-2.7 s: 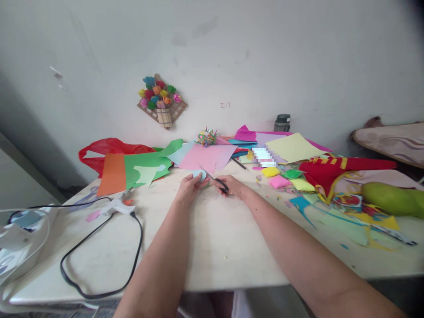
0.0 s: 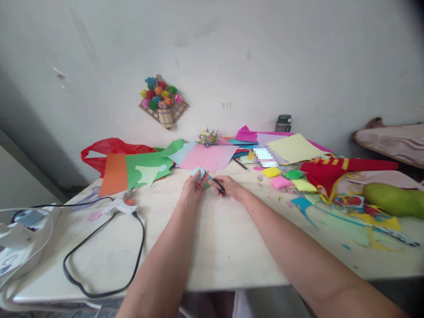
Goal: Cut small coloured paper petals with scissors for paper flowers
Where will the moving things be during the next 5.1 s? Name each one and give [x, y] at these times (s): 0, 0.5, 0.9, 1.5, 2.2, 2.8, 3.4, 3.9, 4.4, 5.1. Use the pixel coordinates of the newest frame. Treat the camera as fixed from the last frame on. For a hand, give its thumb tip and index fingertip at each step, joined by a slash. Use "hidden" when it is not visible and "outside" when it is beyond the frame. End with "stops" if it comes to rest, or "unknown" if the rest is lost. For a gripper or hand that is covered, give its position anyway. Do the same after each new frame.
black-handled scissors: [212, 178] [218, 167] [221, 165] [218, 169] [221, 171] [217, 178] stops
small light blue paper piece: [199, 172] [207, 173] [210, 177] [208, 177] [205, 179] [202, 176] stops
left hand: [201, 171]/[200, 170] [209, 172]/[205, 173] [213, 177]/[207, 179] [210, 175]/[206, 176] [210, 177]/[208, 177] [206, 173]/[206, 174] stops
right hand: [209, 183]/[212, 186] [210, 176]/[213, 170] [214, 176]/[216, 169] [213, 180]/[214, 171] [215, 178]/[216, 174] [213, 183]/[216, 186] stops

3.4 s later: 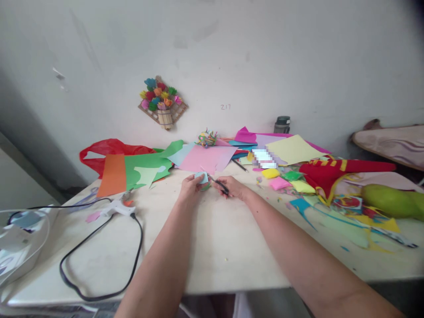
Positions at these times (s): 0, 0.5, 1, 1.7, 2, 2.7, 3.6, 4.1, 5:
black-handled scissors: [215, 180] [215, 180] [214, 181] [214, 181] [214, 181] [215, 181] [215, 181] [215, 181] [222, 168]
small light blue paper piece: [201, 178] [202, 178] [202, 178] [201, 177] [200, 177] [201, 178] [202, 178] [202, 178] [210, 177]
right hand: [210, 185]/[216, 188] [210, 185]/[215, 188] [210, 186]/[214, 188] [211, 186]/[214, 188] [210, 187]/[213, 188] [211, 187]/[214, 188] [211, 185]/[218, 189] [211, 186]/[217, 189] [214, 177]/[217, 170]

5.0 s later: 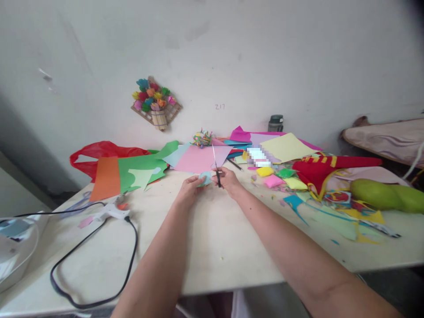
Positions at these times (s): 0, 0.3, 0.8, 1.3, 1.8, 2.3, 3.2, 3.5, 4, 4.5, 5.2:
black-handled scissors: [217, 168] [214, 171] [215, 179] [214, 181] stops
small light blue paper piece: [205, 178] [206, 185] [204, 182] [203, 182] [203, 182] [203, 181] [202, 183] stops
right hand: [209, 177]/[212, 170] [208, 181]/[210, 173] [212, 185]/[213, 185] [212, 188]/[213, 188] [212, 189]/[212, 189] [211, 189]/[212, 189] [211, 190]/[211, 190] [211, 190]/[212, 191] [212, 190]/[212, 191] [212, 191]/[212, 191] [213, 190]/[217, 192]

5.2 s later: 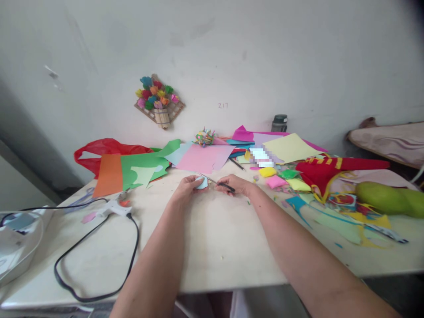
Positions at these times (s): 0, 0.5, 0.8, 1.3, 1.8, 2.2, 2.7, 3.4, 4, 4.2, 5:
black-handled scissors: [217, 183] [216, 183] [217, 183] [217, 183] [217, 183] [217, 179] [219, 168] [217, 175] [216, 179] stops
right hand: [215, 189]/[218, 191] [215, 190]/[215, 191] [215, 190]/[215, 191] [215, 190]/[215, 191] [215, 190]/[214, 191] [214, 187]/[214, 185] [211, 177]/[213, 171] [212, 182]/[216, 182] [211, 185]/[218, 187] stops

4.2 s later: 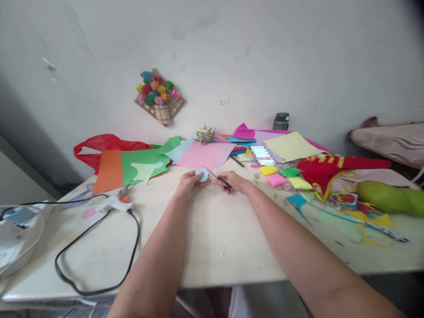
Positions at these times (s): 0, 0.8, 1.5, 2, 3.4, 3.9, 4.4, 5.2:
black-handled scissors: [217, 177] [217, 177] [216, 177] [215, 178] [216, 177] [216, 177] [216, 178] [226, 170]
right hand: [211, 183]/[218, 184] [211, 184]/[217, 184] [211, 184]/[217, 184] [212, 183]/[216, 184] [211, 185]/[213, 181] [212, 184]/[212, 181] [212, 185]/[213, 181] [222, 172]/[224, 176]

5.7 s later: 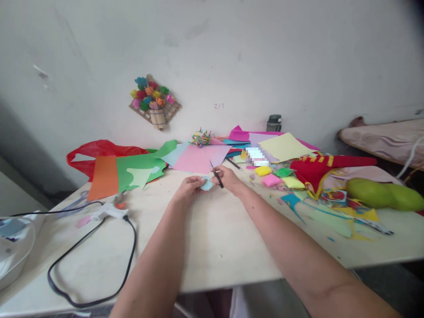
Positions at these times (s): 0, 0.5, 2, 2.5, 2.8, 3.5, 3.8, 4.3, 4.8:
black-handled scissors: [215, 172] [214, 169] [210, 180] stops
small light blue paper piece: [207, 184] [205, 179] [199, 178] [198, 178] [198, 177] stops
left hand: [207, 180]/[205, 182] [207, 178]/[204, 179] [201, 175]/[202, 175] stops
right hand: [209, 181]/[212, 172] [208, 177]/[212, 170] [206, 184]/[208, 184] stops

